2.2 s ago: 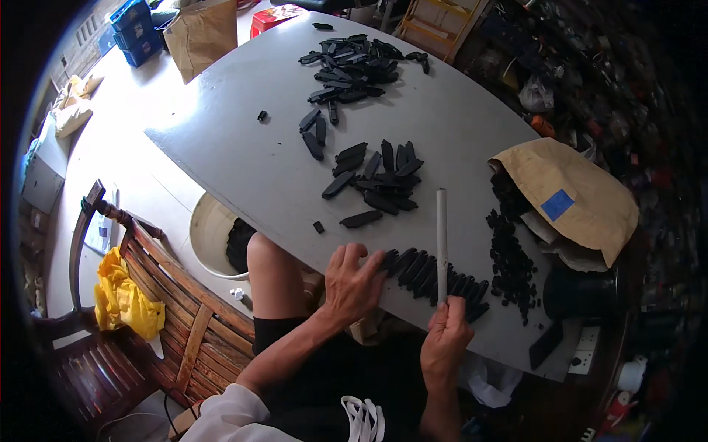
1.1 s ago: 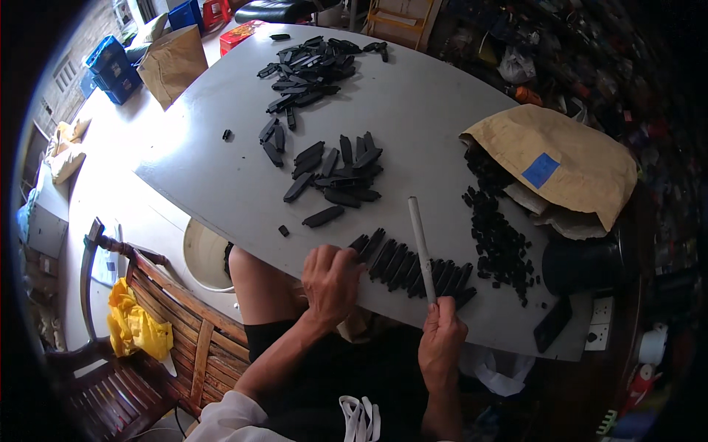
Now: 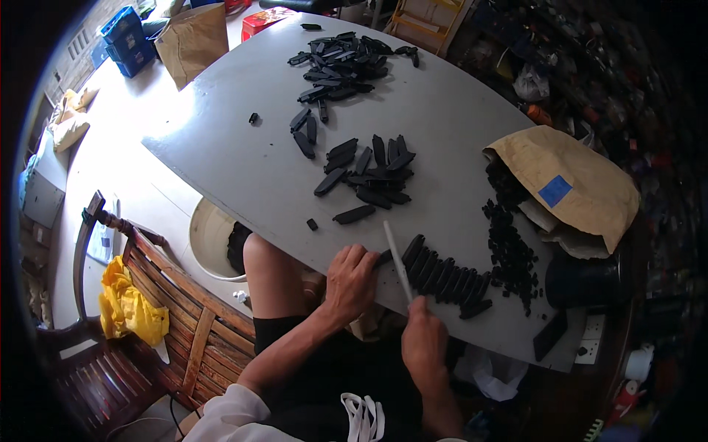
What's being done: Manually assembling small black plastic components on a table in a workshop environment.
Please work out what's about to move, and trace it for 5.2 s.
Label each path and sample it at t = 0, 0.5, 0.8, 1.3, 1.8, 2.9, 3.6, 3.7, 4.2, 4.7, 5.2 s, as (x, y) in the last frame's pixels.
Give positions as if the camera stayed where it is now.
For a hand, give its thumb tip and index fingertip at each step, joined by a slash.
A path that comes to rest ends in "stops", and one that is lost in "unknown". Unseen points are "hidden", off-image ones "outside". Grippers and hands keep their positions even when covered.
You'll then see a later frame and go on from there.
white plastic rod: (397, 262) (417, 249) (391, 255) (389, 252) (371, 247) (462, 241) (475, 258) (482, 262) (523, 305) (473, 270) (520, 275)
long black plastic shell: (354, 214) (361, 214) (355, 241) (351, 237) (349, 244) (351, 245) (351, 245) (351, 245) (353, 242) (352, 248) (364, 260)
long black plastic shell: (330, 181) (330, 181) (330, 181) (330, 181) (330, 181) (330, 181) (333, 192) (332, 191) (315, 175) stops
left hand: (373, 272)/(376, 256) (363, 239)/(359, 223) (349, 255)/(346, 239) (343, 251)/(341, 236) (346, 255)/(342, 242) (333, 231)/(328, 220) (322, 207)/(321, 198) (320, 207)/(318, 199) (343, 237)/(340, 223) (349, 254)/(344, 245) (371, 273)/(374, 245)
right hand: (418, 310)/(418, 312) (428, 302)/(430, 307) (409, 301)/(415, 307) (408, 296)/(415, 303) (397, 290)/(402, 295) (473, 288)/(471, 302) (482, 301)/(478, 311) (487, 307)/(483, 316) (518, 338)/(516, 340) (478, 315)/(474, 321) (523, 306)/(525, 310)

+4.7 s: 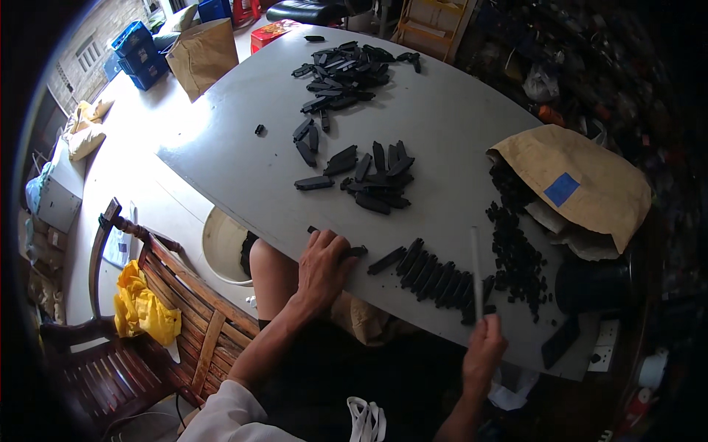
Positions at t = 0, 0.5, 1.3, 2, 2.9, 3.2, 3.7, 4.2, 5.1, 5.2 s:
white plastic rod: (477, 274) (529, 279) (532, 295) stops
bunch of long black plastic shells: (444, 281) (444, 281) (444, 281) (444, 281) (420, 264) (397, 253) (397, 253) (359, 249) hidden hidden
long black plastic shell: (386, 261) (386, 261) (386, 261) (386, 261) (389, 241) (362, 232) (360, 232) (335, 228) hidden hidden
long black plastic shell: (352, 252) (361, 263) (390, 308) (379, 315) hidden hidden hidden hidden hidden hidden
small black plastic clip: (312, 230) (312, 230) (312, 230) (312, 230) (312, 230) (312, 230) (312, 230) (312, 230) (312, 230) (325, 235)
left hand: (350, 258)/(344, 249) (368, 276)/(372, 249) (382, 306)/(395, 312) (377, 311)/(387, 313) (390, 282)/(409, 239) (347, 257)/(355, 216) (332, 188)/(339, 158) (351, 255)/(347, 232) (217, 237)/(217, 230) (212, 234)/(210, 227)
right hand: (482, 321)/(478, 327) (533, 311)/(535, 316) (392, 317)/(396, 304) (373, 342)/(376, 329) (402, 280)/(428, 247) (392, 267)/(417, 238) (392, 268)/(418, 239) (350, 273)/(368, 238) (259, 225)/(253, 213) (297, 205)/(295, 201)

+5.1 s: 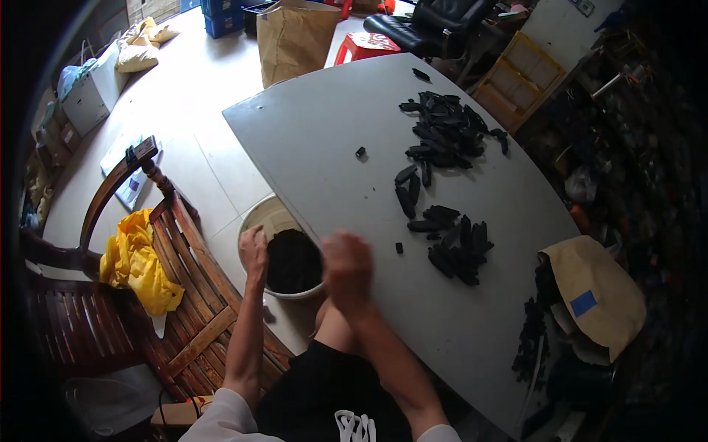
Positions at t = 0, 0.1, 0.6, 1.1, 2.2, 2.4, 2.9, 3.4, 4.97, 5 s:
small black plastic clip: (399, 248) (409, 259) (453, 313) (485, 354) (484, 354) (489, 355) (484, 345) (478, 337) stops
long black plastic shell: (440, 263) (440, 263) (432, 262) (454, 309) (469, 328) (464, 328) (483, 329) (472, 334) stops
left hand: (259, 233)/(260, 226) (259, 231)/(259, 222) (422, 265)/(434, 257) (450, 320)/(461, 307) (461, 344)/(474, 326) (453, 335)/(472, 317) (454, 339)/(464, 327) (462, 338)/(468, 330) stops
right hand: (332, 252)/(330, 238) (378, 248)/(377, 243) (443, 323)/(446, 319) (479, 354)/(482, 352) (480, 354)/(483, 357) (484, 355)/(487, 357) (480, 344)/(482, 345) (474, 339)/(477, 341) stops

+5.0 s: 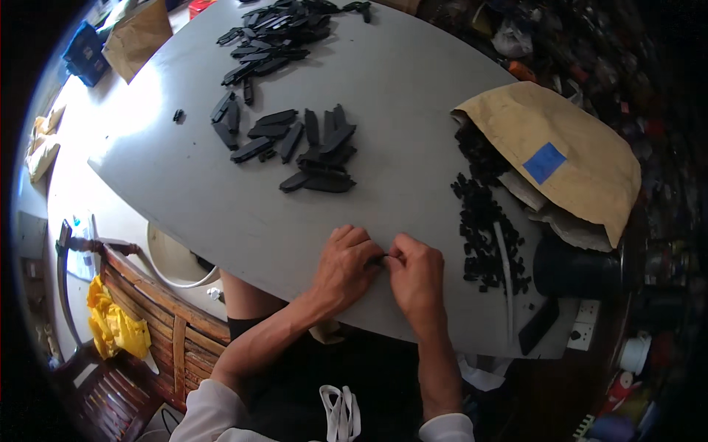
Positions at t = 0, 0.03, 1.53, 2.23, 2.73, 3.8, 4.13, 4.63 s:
small black plastic clip: hidden hidden (450, 259) (403, 264) hidden (406, 265) hidden hidden
right hand: (387, 256)/(398, 254) (386, 255)/(398, 254) (458, 261)/(464, 261) (411, 265)/(408, 259) (410, 263)/(405, 256) (410, 265)/(408, 262) (412, 264)/(409, 263) (407, 270)/(407, 271)

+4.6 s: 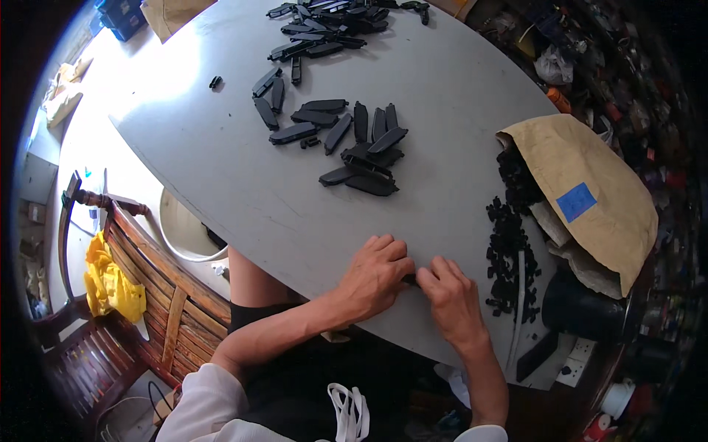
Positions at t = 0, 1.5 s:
long black plastic shell: (409, 280) (387, 289)
long black plastic shell: (372, 186) (419, 237)
left hand: (401, 282)/(407, 273) (401, 233)/(412, 219)
right hand: (431, 283)/(431, 284) (482, 264)/(490, 262)

